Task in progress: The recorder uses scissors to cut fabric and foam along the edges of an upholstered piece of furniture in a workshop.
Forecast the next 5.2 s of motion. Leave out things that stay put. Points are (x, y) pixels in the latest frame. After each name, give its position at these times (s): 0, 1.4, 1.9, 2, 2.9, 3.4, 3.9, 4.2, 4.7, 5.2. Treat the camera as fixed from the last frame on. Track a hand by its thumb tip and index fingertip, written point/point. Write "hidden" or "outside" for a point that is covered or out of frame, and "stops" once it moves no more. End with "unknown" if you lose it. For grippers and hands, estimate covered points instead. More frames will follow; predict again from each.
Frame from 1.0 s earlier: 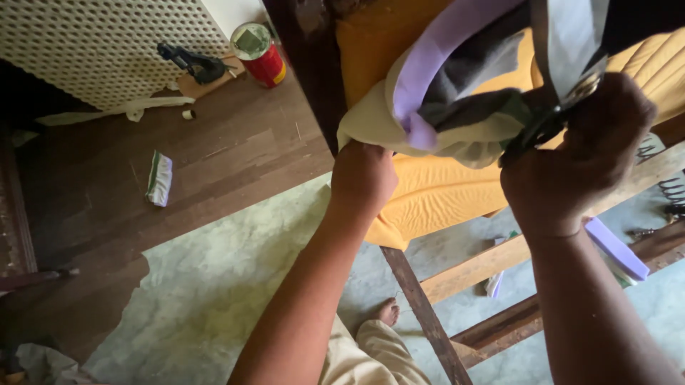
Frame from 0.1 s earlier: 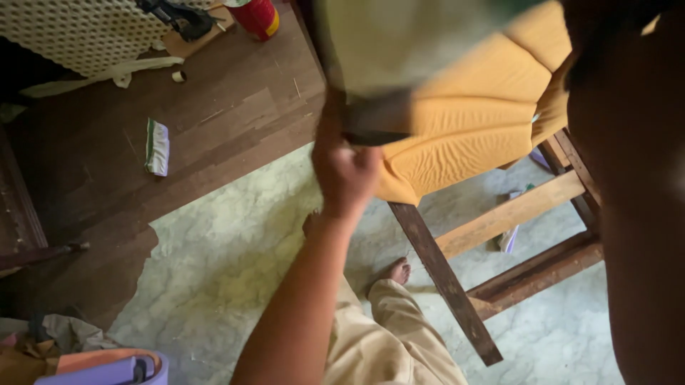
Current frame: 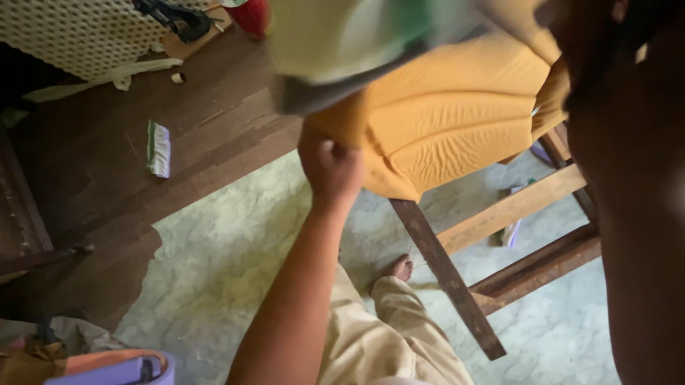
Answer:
large black scissors: (605, 53) (393, 304) (411, 303) (412, 307) (399, 289) (371, 286) (270, 271) (322, 246) (321, 233) (315, 230)
orange upholstery fabric: (449, 118) (502, 195) (472, 191) (471, 193) (479, 204) (458, 193) (504, 200) (521, 198) (562, 231) (518, 220)
grey padding with patterned cloth and purple foam layers: (364, 48) (391, 92) (394, 82) (389, 84) (426, 129) stops
left hand: (356, 121)/(336, 107) (449, 147)/(441, 142) (433, 151)/(429, 141) (423, 144)/(420, 134) (315, 161)/(314, 116) (292, 153)/(295, 115) (322, 164)/(306, 150) (328, 164)/(308, 183) (345, 180)/(320, 204) (308, 185)/(277, 221)
right hand: (595, 54)/outside (388, 346)/(367, 324) (403, 343)/(389, 325) (405, 343)/(391, 327) (389, 324)/(382, 309) (376, 326)/(366, 302) (297, 324)/(262, 315) (346, 312)/(283, 272) (331, 305)/(290, 267) (322, 297)/(288, 268)

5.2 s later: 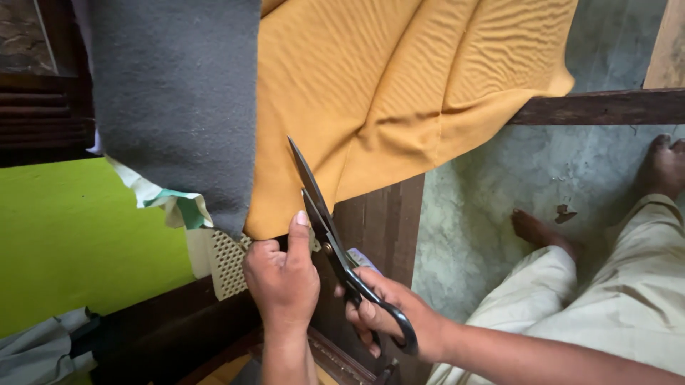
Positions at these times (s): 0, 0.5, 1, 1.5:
large black scissors: (333, 248) (338, 265) (369, 251) (384, 256)
orange upholstery fabric: (385, 96) (386, 112) (421, 126) (435, 133)
left hand: (300, 216)/(302, 260) (287, 229)/(289, 259) (293, 234)/(293, 240) (295, 241)/(296, 253)
right hand: (365, 306)/(342, 296) (359, 331)/(351, 311) (401, 318)/(387, 290) (409, 328)/(405, 288)

